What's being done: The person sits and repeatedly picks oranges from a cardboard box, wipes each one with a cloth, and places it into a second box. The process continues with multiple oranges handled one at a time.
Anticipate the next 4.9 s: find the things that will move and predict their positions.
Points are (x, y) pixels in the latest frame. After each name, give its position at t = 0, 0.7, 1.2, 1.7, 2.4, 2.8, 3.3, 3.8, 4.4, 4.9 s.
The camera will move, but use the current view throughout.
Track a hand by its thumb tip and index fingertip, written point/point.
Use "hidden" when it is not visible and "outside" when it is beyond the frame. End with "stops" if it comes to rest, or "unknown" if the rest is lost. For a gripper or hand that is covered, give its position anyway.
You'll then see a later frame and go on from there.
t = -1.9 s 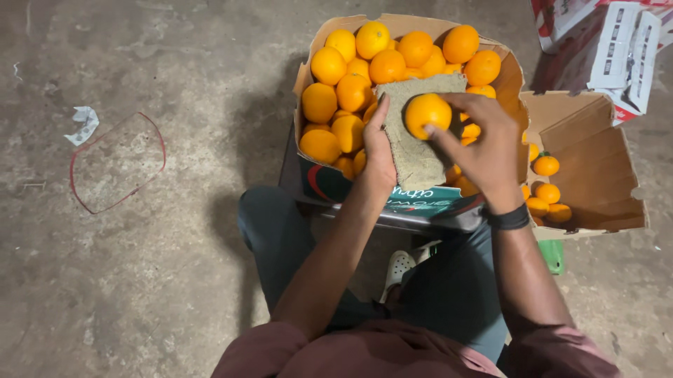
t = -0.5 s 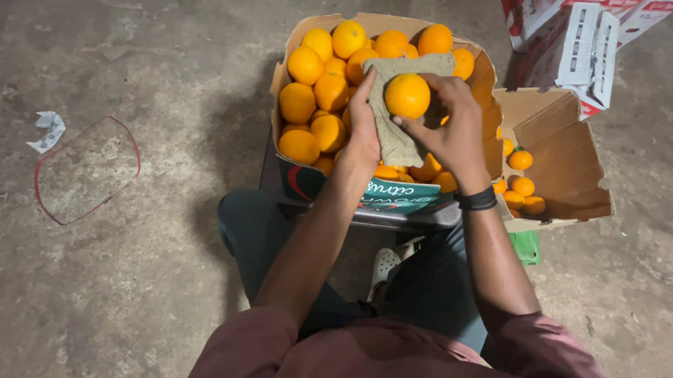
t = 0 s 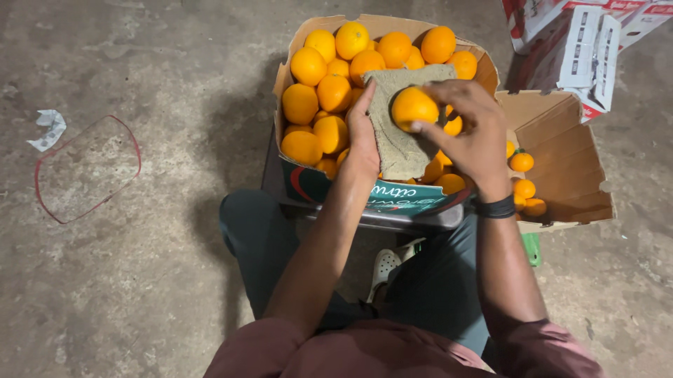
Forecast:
grey-beige wiping cloth: (402, 142) (399, 140) (413, 104) (405, 146) (401, 140) (406, 150) (403, 137) (405, 132) (408, 115) (411, 149)
orange: (414, 109) (404, 101) (400, 133) (421, 113) (423, 107) (413, 116) (427, 124) (427, 105) (424, 146) (432, 127)
left hand: (370, 81)/(404, 78) (367, 84)/(395, 82) (371, 81)/(407, 77) (376, 86)/(406, 83) (376, 85)/(408, 84) (377, 83)/(411, 81) (380, 84)/(414, 80) (378, 84)/(410, 75) (371, 83)/(407, 76) (401, 89)/(427, 92)
right hand: (420, 120)/(430, 87) (407, 116)/(426, 83) (408, 136)/(407, 116) (410, 129)/(424, 96) (404, 123)/(441, 77) (421, 116)/(429, 93) (417, 139)/(429, 100) (420, 128)/(440, 90) (446, 115)/(445, 106) (451, 47)/(449, 67)

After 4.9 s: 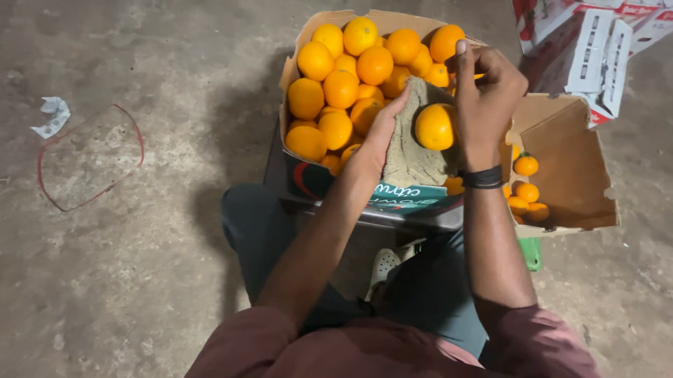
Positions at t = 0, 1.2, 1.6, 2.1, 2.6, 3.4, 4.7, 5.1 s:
grey-beige wiping cloth: (414, 147) (411, 145) (406, 153) (409, 139) (411, 152) (413, 146) (424, 108) (410, 141)
orange: (436, 126) (427, 119) (415, 122) (428, 107) (421, 122) (426, 115) (416, 143) (432, 113)
left hand: (406, 86)/(432, 90) (393, 84)/(423, 88) (389, 85)/(415, 94) (390, 89)/(417, 91) (393, 87)/(422, 93) (391, 87)/(421, 95) (392, 89)/(416, 95) (393, 87)/(420, 89)
right hand: (461, 44)/(457, 65) (442, 113)/(450, 100) (407, 146)/(431, 104) (431, 108)/(445, 86) (424, 119)/(438, 93) (443, 110)/(447, 91) (420, 148)/(424, 117) (422, 134)/(452, 95)

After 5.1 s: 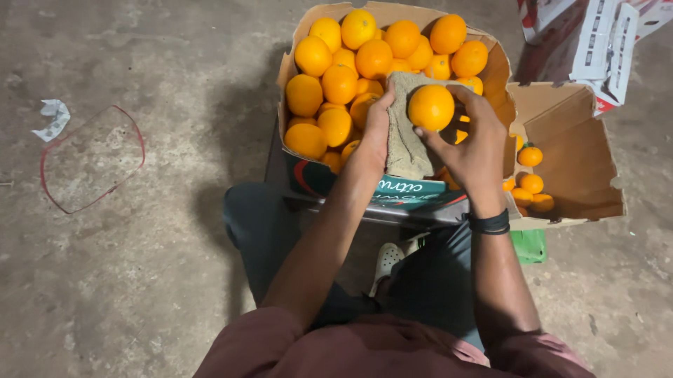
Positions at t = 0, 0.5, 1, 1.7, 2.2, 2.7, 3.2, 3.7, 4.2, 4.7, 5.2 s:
orange: (431, 107) (434, 109) (428, 113) (435, 120) (425, 114) (433, 101) (427, 106) (424, 121) (425, 107) (412, 109) (414, 116)
right hand: (421, 128)/(451, 89) (439, 124)/(449, 75) (425, 138)/(431, 92) (426, 143)/(433, 94) (418, 140)/(441, 84) (436, 131)/(433, 95) (426, 132)/(439, 90) (425, 135)/(431, 99) (430, 124)/(448, 89) (439, 135)/(423, 101) (415, 145)/(410, 111)

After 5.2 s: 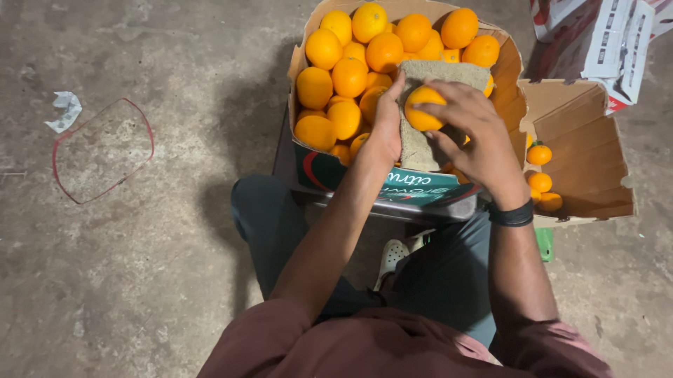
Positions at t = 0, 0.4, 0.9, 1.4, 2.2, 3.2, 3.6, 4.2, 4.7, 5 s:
grey-beige wiping cloth: (423, 139) (424, 130) (425, 139) (423, 133) (439, 112) (436, 109) (438, 111) (425, 145) (421, 131) (426, 152)
orange: (427, 108) (449, 101) (439, 108) (444, 101) (552, 164) stops
orange: (481, 51) (481, 51) (481, 51) (481, 51) (481, 51) (483, 49) (529, 59) (441, 118) (448, 101) (435, 124)
left hand: (401, 72)/(432, 76) (404, 73)/(433, 79) (403, 74)/(434, 79) (403, 71)/(432, 75) (403, 69)/(439, 75) (398, 68)/(436, 73) (420, 72)/(446, 80) (412, 78)/(441, 87) stops
right hand: (427, 138)/(422, 104) (439, 113)/(459, 78) (438, 119)/(449, 86) (438, 127)/(448, 81) (606, 114)/(632, 95) (470, 80)/(477, 69) (515, 89)/(544, 44) (435, 146)/(444, 103) (434, 119)/(461, 83) (438, 137)/(443, 112)

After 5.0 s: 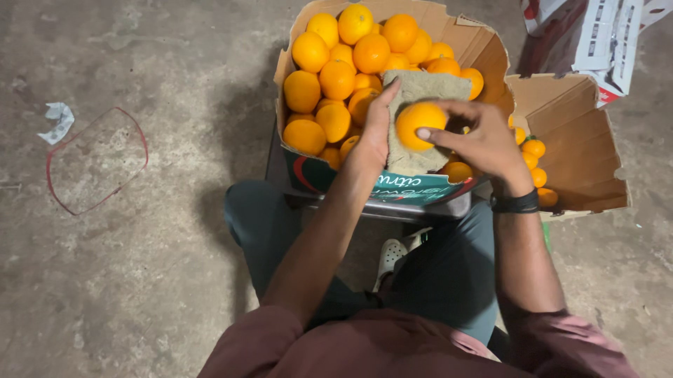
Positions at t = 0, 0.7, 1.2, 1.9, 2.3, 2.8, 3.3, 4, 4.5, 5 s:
grey-beige wiping cloth: (416, 152) (413, 148) (414, 135) (409, 136) (418, 153) (415, 150) (412, 141) (410, 141) (412, 137) (412, 148)
orange: (420, 125) (425, 122) (433, 99) (425, 103) (424, 126) (430, 121) (430, 106) (429, 106) (427, 98) (422, 112)
right hand: (426, 138)/(431, 113) (422, 145)/(428, 100) (425, 125)/(448, 83) (419, 124)/(443, 88) (430, 131)/(424, 104) (426, 131)/(431, 100) (416, 130)/(438, 86) (418, 130)/(433, 84) (435, 121)/(442, 87) (423, 121)/(428, 95)

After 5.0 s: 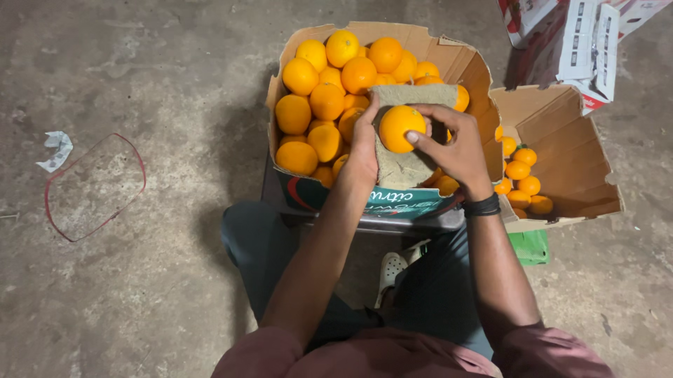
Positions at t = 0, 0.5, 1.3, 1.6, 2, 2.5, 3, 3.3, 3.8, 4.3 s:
grey-beige wiping cloth: (403, 160) (399, 134) (398, 143) (401, 142) (405, 151) (399, 146) (400, 138) (398, 154) (397, 137) (402, 136)
orange: (402, 129) (411, 100) (407, 110) (417, 97) (409, 120) (412, 113) (429, 106) (411, 125) (421, 103) (420, 104)
left hand: (373, 94)/(401, 99) (369, 89)/(400, 84) (369, 91)/(397, 80) (384, 93)/(410, 96) (382, 95)/(405, 96) stops
right hand: (408, 135)/(412, 110) (403, 121)/(424, 77) (398, 136)/(418, 84) (401, 118)/(435, 72) (415, 117)/(418, 101) (401, 129)/(413, 90) (423, 108)/(439, 80) (407, 135)/(419, 89) (407, 119)/(429, 82) (441, 92)/(446, 76)

